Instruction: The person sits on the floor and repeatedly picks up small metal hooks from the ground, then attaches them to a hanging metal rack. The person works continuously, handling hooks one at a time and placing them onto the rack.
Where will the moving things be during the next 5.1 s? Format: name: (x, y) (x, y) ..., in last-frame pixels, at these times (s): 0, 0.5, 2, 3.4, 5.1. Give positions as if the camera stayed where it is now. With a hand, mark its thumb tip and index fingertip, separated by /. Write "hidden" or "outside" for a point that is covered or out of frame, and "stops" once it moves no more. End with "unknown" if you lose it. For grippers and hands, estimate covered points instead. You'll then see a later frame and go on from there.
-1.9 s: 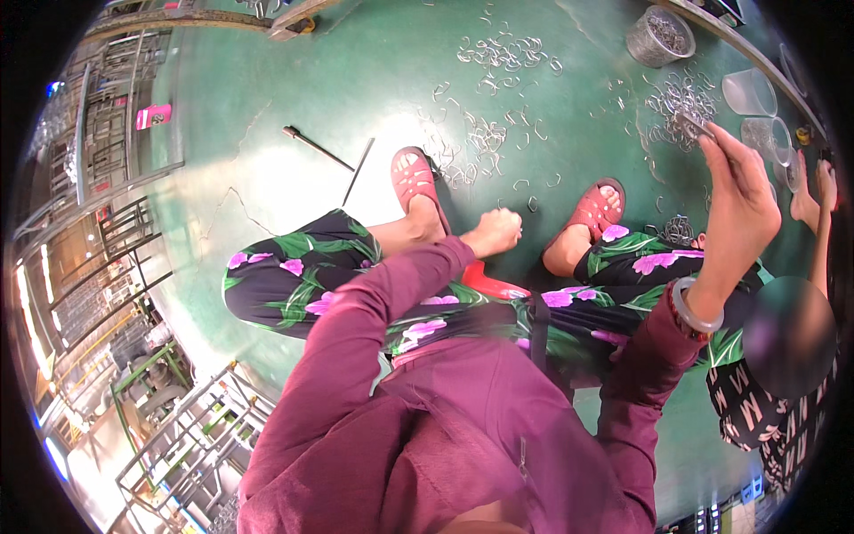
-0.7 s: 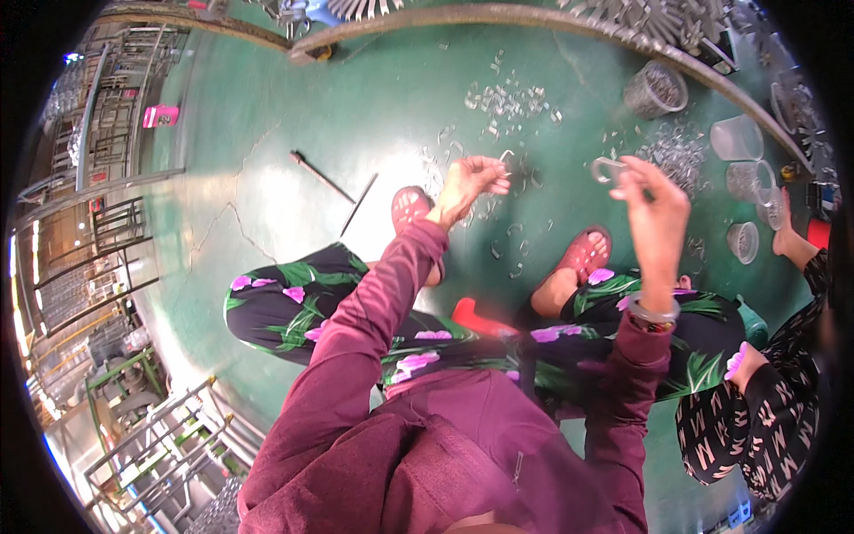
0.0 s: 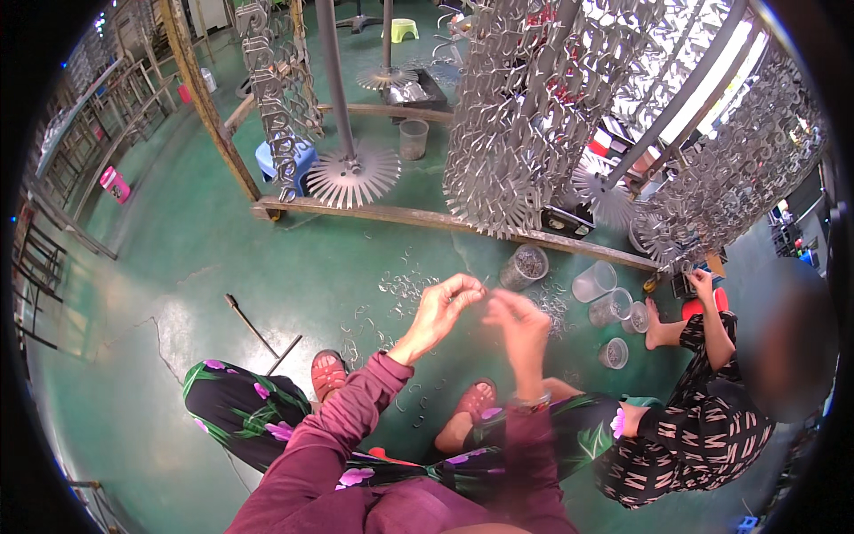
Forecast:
flat metal hook: (491, 296) (533, 227) (521, 225) hidden hidden
small wire hook: (483, 284) (527, 221) hidden hidden hidden
left hand: (479, 293)/(480, 291) (516, 227)/(517, 224) (512, 227)/(510, 217) (622, 39)/(605, 34) (439, 349)/(434, 345)
right hand: (501, 299)/(503, 286) (547, 209)/(557, 209) (536, 215)/(542, 211) (661, 43)/(675, 55) unknown

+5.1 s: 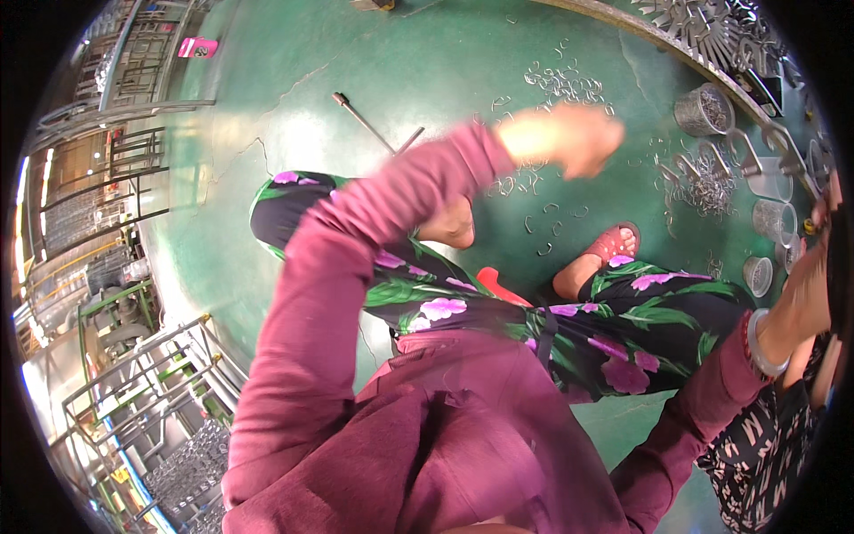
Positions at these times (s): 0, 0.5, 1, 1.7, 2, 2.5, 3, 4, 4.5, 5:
short chain of flat metal hooks: hidden hidden (750, 156) (782, 130) (763, 141) hidden hidden hidden hidden (742, 23)
left hand: (592, 169)/(586, 162) (512, 158)/(508, 154) (480, 138)/(480, 133) unknown

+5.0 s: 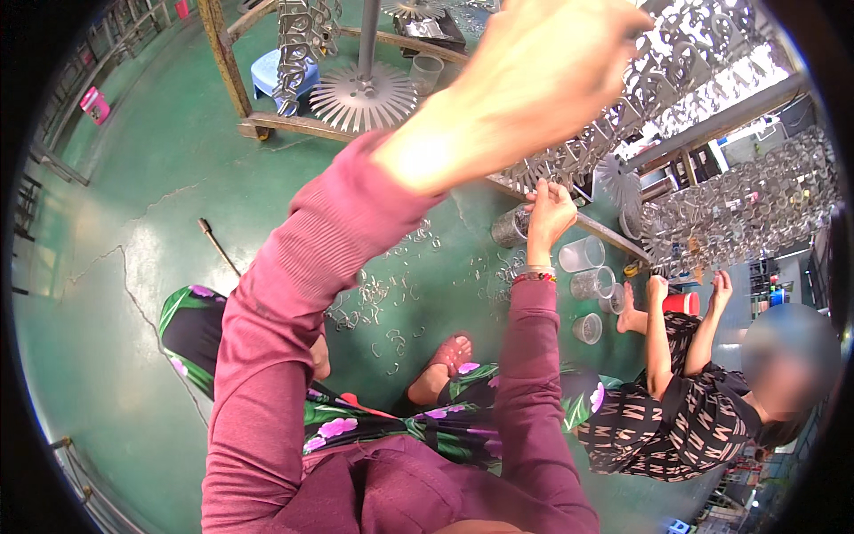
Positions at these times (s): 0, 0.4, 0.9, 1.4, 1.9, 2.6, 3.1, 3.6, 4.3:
short chain of flat metal hooks: (563, 158) (583, 165) (583, 165) (567, 167) (566, 168) (570, 183) (565, 179) (577, 173) (574, 182)
left hand: (626, 44)/(644, 14) (369, 56)/(387, 36) (381, 75)/(393, 62) (366, 119)/(369, 112) (331, 251)/(332, 247) (309, 284)/(309, 282) (333, 310)/(334, 307) (335, 270)/(334, 270) (534, 215)/(538, 215)
right hand: (543, 181)/(544, 182) (552, 194)/(553, 199) (552, 181)/(552, 186) (550, 177)/(555, 180) (562, 182)/(564, 187) (565, 184)/(573, 192) (562, 181)/(567, 186) (553, 185)/(552, 190) (547, 213)/(547, 212)

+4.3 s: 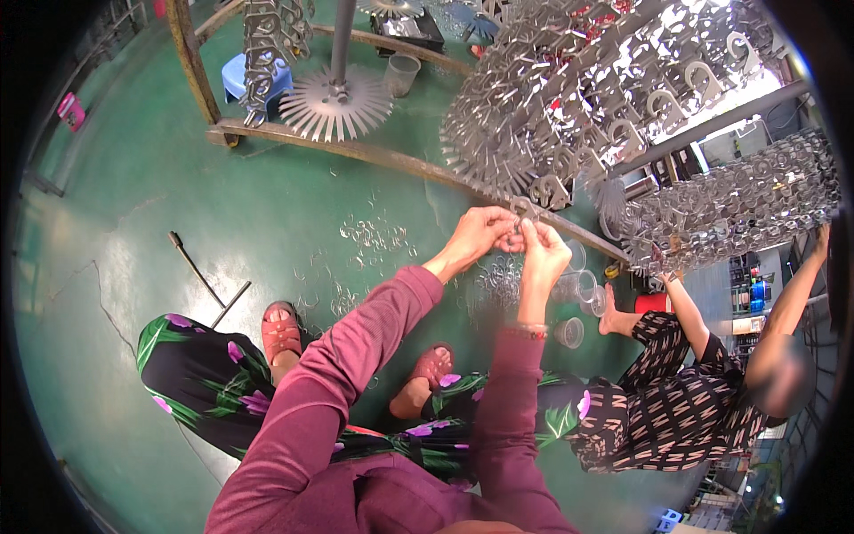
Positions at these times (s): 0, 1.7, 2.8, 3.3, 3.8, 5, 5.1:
short chain of flat metal hooks: (554, 187) (554, 172) (521, 166) (524, 170) (528, 175) (550, 199) (549, 197)
small wire hook: (518, 223) hidden (489, 199) (492, 205) (493, 210) hidden hidden
left hand: (511, 224)/(516, 223) (450, 209)/(456, 202) (479, 196)/(482, 198) (479, 201)/(484, 200) (481, 207)/(487, 205) stops
right hand: (525, 221)/(525, 219) (523, 199)/(522, 208) (509, 192)/(514, 197) (508, 196)/(516, 198) (510, 203)/(519, 203) (519, 233)/(523, 235) (519, 234)/(524, 235)

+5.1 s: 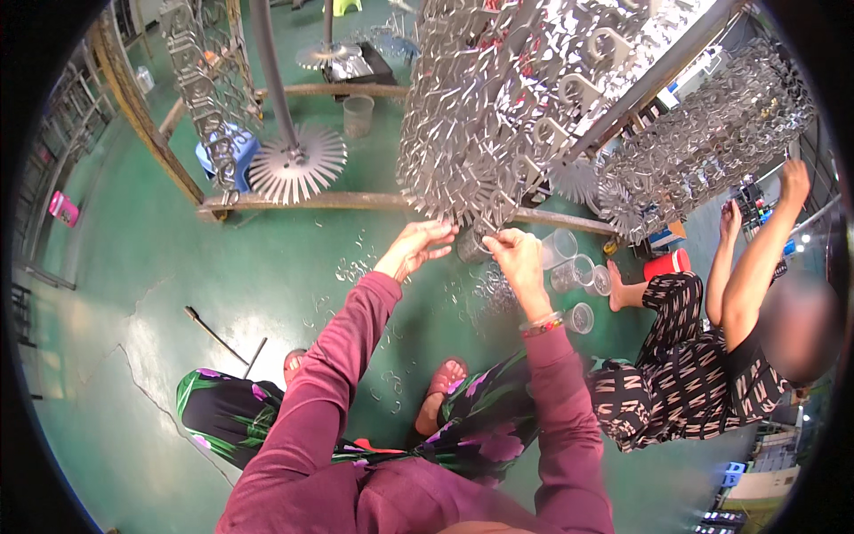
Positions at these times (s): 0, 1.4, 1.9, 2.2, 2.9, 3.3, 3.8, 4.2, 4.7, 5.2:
short chain of flat metal hooks: (507, 198) (510, 160) (513, 145) (507, 147) (533, 154) (541, 168) (486, 288) (498, 272) (519, 274) (521, 273)
left hand: (448, 227)/(452, 224) (578, 84)/(562, 72) (541, 53)/(532, 57) (531, 44)/(529, 49) (563, 70)/(556, 75) (571, 87)/(562, 88) (536, 210)/(527, 208) (427, 317)/(419, 316) (358, 403)/(349, 398) (375, 323)/(380, 318)
right hand: (487, 240)/(493, 240) (469, 239)/(471, 239) (485, 251)/(497, 240) (508, 250)/(516, 236) (572, 39)/(565, 22) (604, 59)/(615, 35) (528, 228)/(542, 216) (546, 260)/(553, 245) (569, 265)/(579, 247) (573, 277)/(571, 264)

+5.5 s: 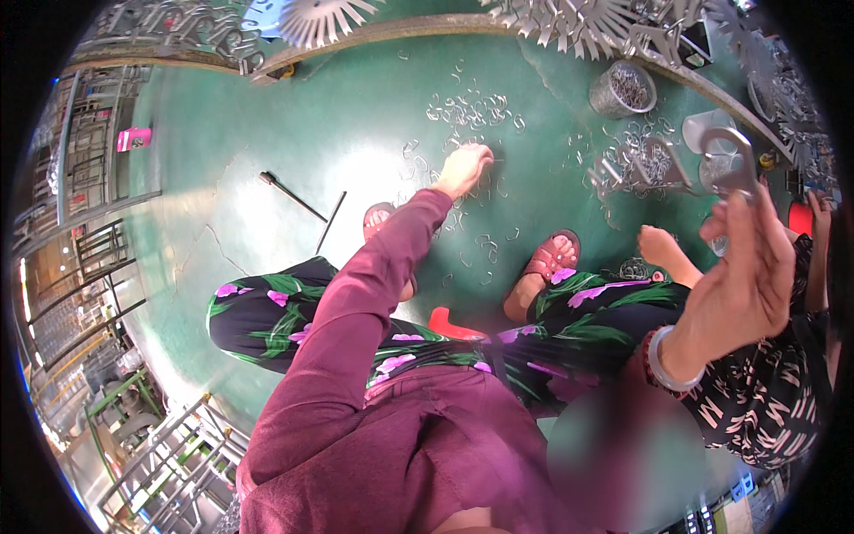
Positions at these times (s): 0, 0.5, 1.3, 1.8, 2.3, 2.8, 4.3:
short chain of flat metal hooks: (667, 163) (629, 172) (698, 116) hidden hidden hidden (640, 55)
left hand: (487, 162)/(489, 158) (641, 102)/(638, 78) unknown
right hand: (728, 201)/(752, 181) (676, 132)/(685, 96) unknown

